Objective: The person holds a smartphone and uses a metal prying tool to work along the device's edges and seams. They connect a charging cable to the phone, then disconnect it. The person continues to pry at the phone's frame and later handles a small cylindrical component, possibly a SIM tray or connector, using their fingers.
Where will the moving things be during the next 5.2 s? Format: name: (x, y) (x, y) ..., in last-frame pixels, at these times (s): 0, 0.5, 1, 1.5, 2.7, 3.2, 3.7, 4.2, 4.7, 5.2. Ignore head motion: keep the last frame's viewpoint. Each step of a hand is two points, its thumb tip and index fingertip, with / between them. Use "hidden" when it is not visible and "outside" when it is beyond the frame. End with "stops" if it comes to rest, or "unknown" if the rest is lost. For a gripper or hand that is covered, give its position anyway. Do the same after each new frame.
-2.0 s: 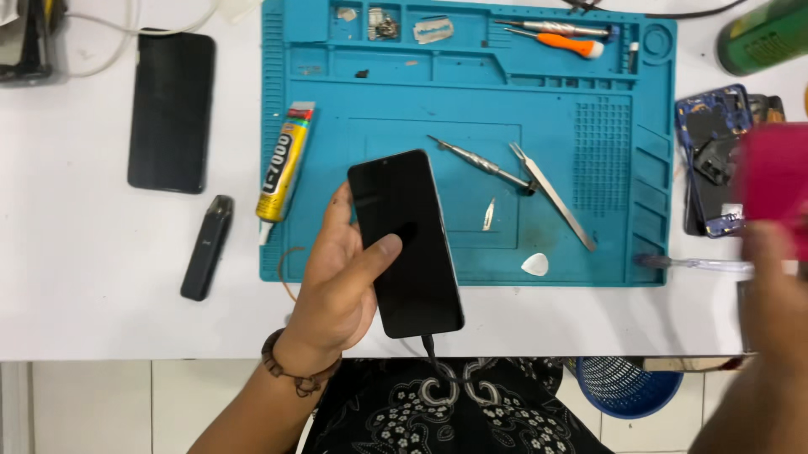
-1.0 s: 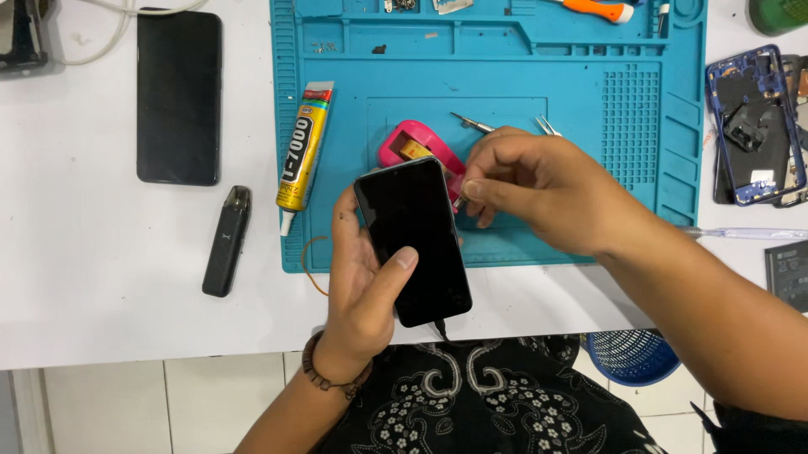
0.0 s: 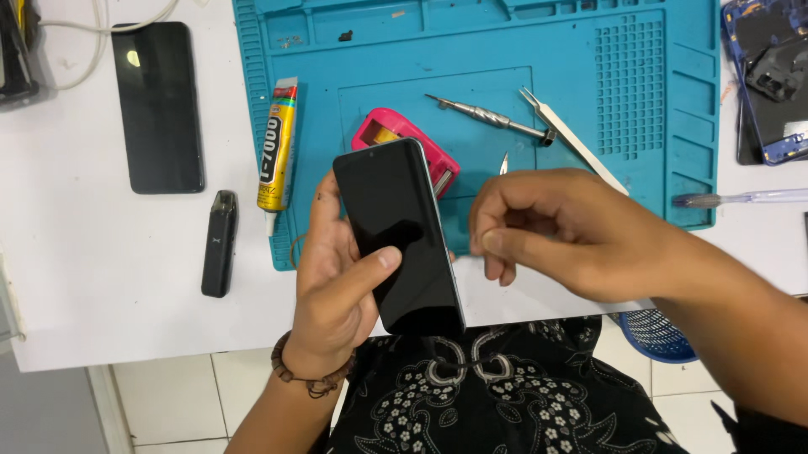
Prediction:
black smartphone with light blue back: (399, 237) (425, 241) (432, 245) (443, 262) (409, 255) (393, 208) (580, 326) (610, 317) (615, 313) (617, 310)
black charging cable: hidden hidden hidden hidden (438, 333) (496, 302) (753, 302) (753, 238) stops
left hand: (395, 254)/(367, 167) (460, 276)/(386, 149) (473, 276)/(394, 151) (473, 306)/(435, 161) (412, 284)/(378, 187) (362, 270)/(317, 178) (549, 368)/(559, 268) (614, 362)/(605, 276) (631, 350)/(610, 281) (634, 347)/(610, 279)
right hand: (485, 243)/(486, 261) (488, 276)/(502, 290) (495, 286)/(501, 299) (489, 303)/(493, 297) (454, 198)/(460, 214) (497, 263)/(484, 189) (621, 250)/(547, 202) (671, 361)/(651, 365) (639, 357)/(628, 358) (628, 361)/(617, 359)

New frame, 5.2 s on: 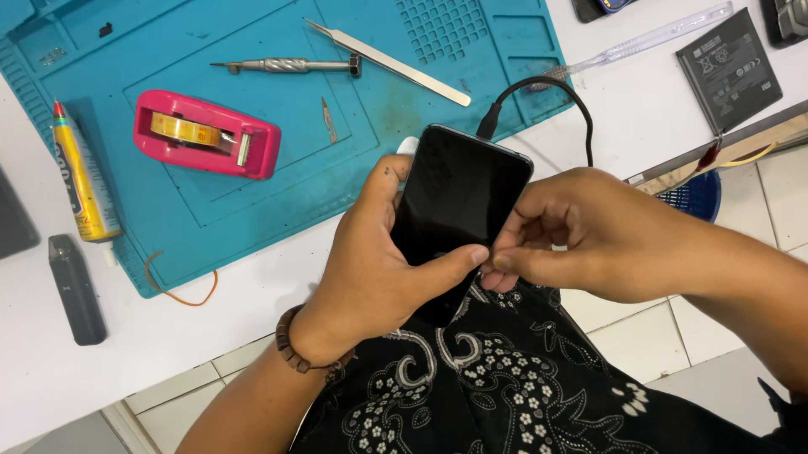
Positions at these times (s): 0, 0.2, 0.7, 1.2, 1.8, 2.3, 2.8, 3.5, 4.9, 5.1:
black smartphone with light blue back: (456, 221) (459, 231) (412, 281) (279, 313) (157, 267) (164, 256) (163, 250) (228, 243) (175, 251) (166, 253)
black charging cable: (559, 84) (564, 87) (504, 143) (375, 234) (244, 326) hidden hidden hidden hidden hidden
left hand: (481, 256)/(443, 189) (483, 269)/(455, 180) (429, 340)/(422, 226) (163, 347)/(271, 209) (51, 279)/(122, 214) (88, 263)/(146, 198) (118, 256)/(155, 213) (248, 222)/(213, 201) (201, 262)/(180, 236) (199, 264)/(142, 202)
right hand: (505, 272)/(500, 274) (511, 278)/(512, 268) (488, 295)/(499, 275) (372, 335)/(272, 216) (241, 231)/(210, 153) (219, 150)/(228, 156) (266, 157)/(282, 171) (238, 178)/(256, 198) (234, 244)/(224, 230) (223, 247)/(214, 242)

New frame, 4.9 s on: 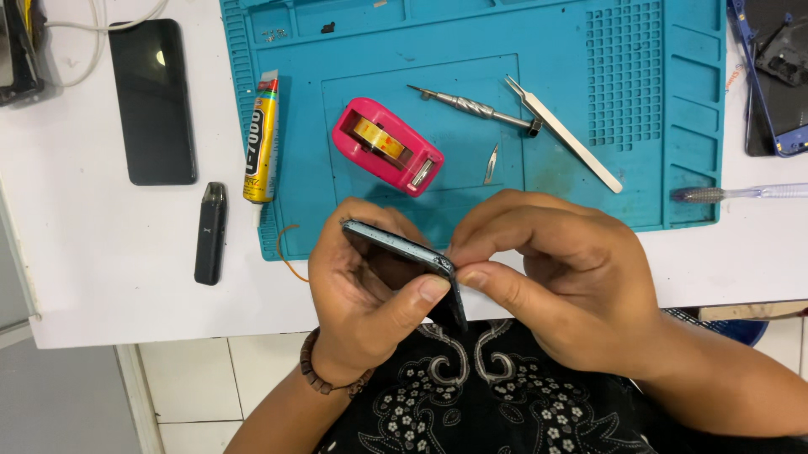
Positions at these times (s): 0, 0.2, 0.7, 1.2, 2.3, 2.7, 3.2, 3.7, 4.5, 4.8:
black smartphone with light blue back: (408, 267) (405, 268) (417, 305) (421, 309) (413, 347) (375, 327) (394, 281) (437, 239) (342, 216) (351, 207)
left hand: (441, 289)/(402, 250) (437, 289)/(391, 216) (421, 304)/(427, 278) (416, 318)/(416, 293) (414, 410)/(418, 394) (315, 358)/(315, 334) (308, 293)/(328, 229) (310, 279)/(337, 166) (333, 248)/(320, 181) (353, 244)/(333, 180)
right hand: (466, 281)/(460, 266) (462, 283)/(453, 275) (450, 303)/(440, 294) (446, 307)/(432, 308) (412, 362)/(448, 309) (419, 442)/(391, 273) (488, 320)/(396, 285) (524, 222)/(405, 249) (414, 169)/(419, 172) (438, 179)/(455, 200)

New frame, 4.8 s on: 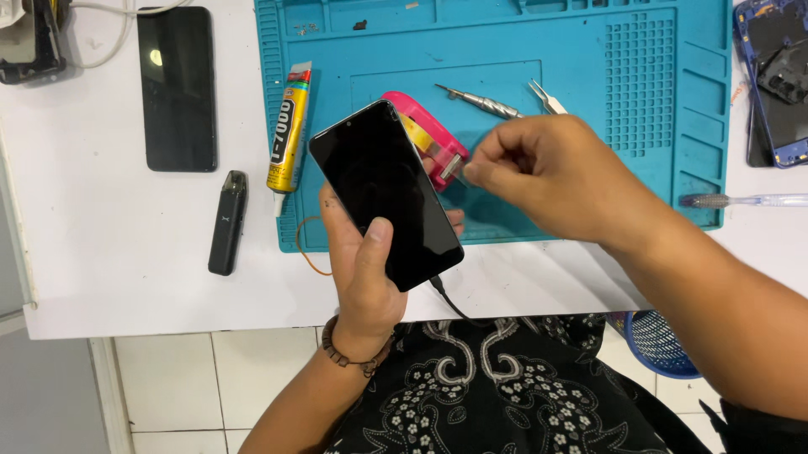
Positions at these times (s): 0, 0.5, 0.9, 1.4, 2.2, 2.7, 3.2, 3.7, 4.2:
black smartphone with light blue back: (386, 195) (396, 189) (399, 153) (428, 161) (471, 166) (516, 212) (485, 183) (535, 374) (443, 345)
black charging cable: (452, 304) (462, 304) (501, 284) hidden hidden hidden (572, 301) (699, 340) (552, 258)
left hand: (392, 230)/(365, 169) (389, 229)/(369, 161) (434, 232)/(354, 138) (468, 272)/(424, 138) (536, 281)/(459, 164) (544, 343)/(518, 196) (530, 348)/(467, 202) (471, 341)/(555, 316) (371, 365)/(461, 299)
right hand: (466, 173)/(482, 194) (477, 199)/(479, 204) (492, 257)/(538, 199) (571, 261)/(554, 263) (552, 286)/(562, 301) (562, 329)/(550, 289) (589, 235)/(550, 219) (547, 311)/(550, 340) (438, 169)/(445, 178)

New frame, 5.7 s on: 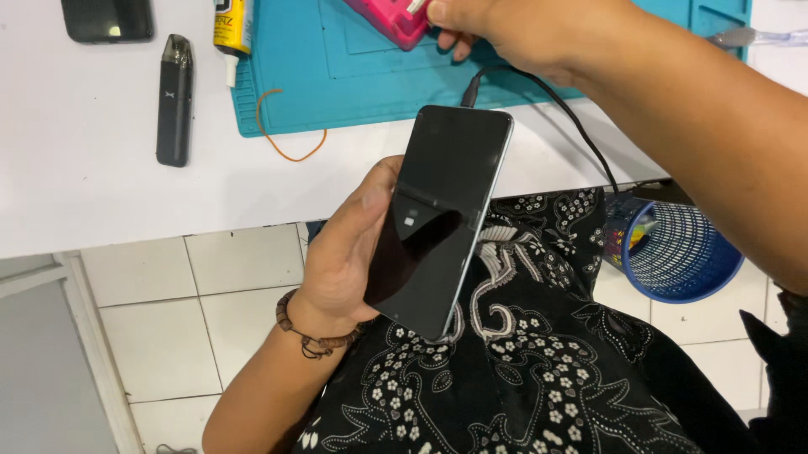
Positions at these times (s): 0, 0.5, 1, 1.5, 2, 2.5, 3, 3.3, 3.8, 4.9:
black smartphone with light blue back: (439, 221) (442, 184) (472, 165) (477, 152) (482, 160) (499, 175) (447, 204) (404, 215) (403, 215) (429, 221)
black charging cable: (563, 108) (542, 77) (569, 59) (569, 45) (579, 40) (617, 42) (545, 79) (487, 95) (482, 93) (505, 94)
left hand: (383, 197)/(429, 177) (426, 217)/(442, 147) (479, 225)/(451, 128) (499, 221)/(448, 109) (505, 227)/(458, 117) (495, 241)/(490, 134) (432, 250)/(436, 161) (388, 263)/(404, 175) (384, 260)/(402, 171) (418, 216)/(433, 168)
right hand: (438, 15)/(439, 34) (548, 28)/(531, 55) (535, 239)/(512, 208) (519, 235)/(532, 205) (524, 238)/(557, 211) (496, 260)/(528, 247) outside (365, 9)/(372, 11) (379, 20)/(385, 32) (387, 26)/(393, 40)

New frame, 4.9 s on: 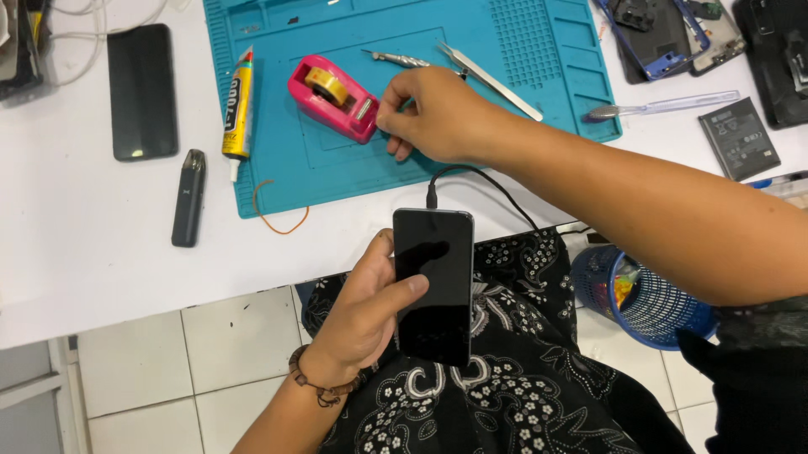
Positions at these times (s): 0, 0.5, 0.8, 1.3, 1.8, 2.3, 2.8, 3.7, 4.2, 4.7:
black smartphone with light blue back: (433, 286) (463, 288) (486, 280) (485, 280) (493, 302) (488, 313) (482, 314) (459, 237) (457, 200) (440, 106)
black charging cable: (487, 179) (511, 177) (525, 180) (524, 185) (544, 200) (563, 213) (560, 217) hidden hidden hidden
left hand: (425, 285)/(431, 239) (475, 259)/(475, 233) (507, 258)/(491, 238) (518, 256)/(493, 243) (524, 275)/(497, 265) (533, 303)/(517, 284) (532, 295)/(518, 282) (346, 170)/(440, 166) (393, 145)/(439, 163) outside/(428, 23)
right hand: (381, 123)/(387, 134) (543, 263)/(535, 266) (558, 262)/(544, 216) (550, 267)/(538, 221) (550, 279)/(558, 253) (552, 322)/(554, 277) (565, 260)/(566, 252) (501, 271)/(516, 201) (470, 237)/(481, 172) (461, 184)/(490, 72)

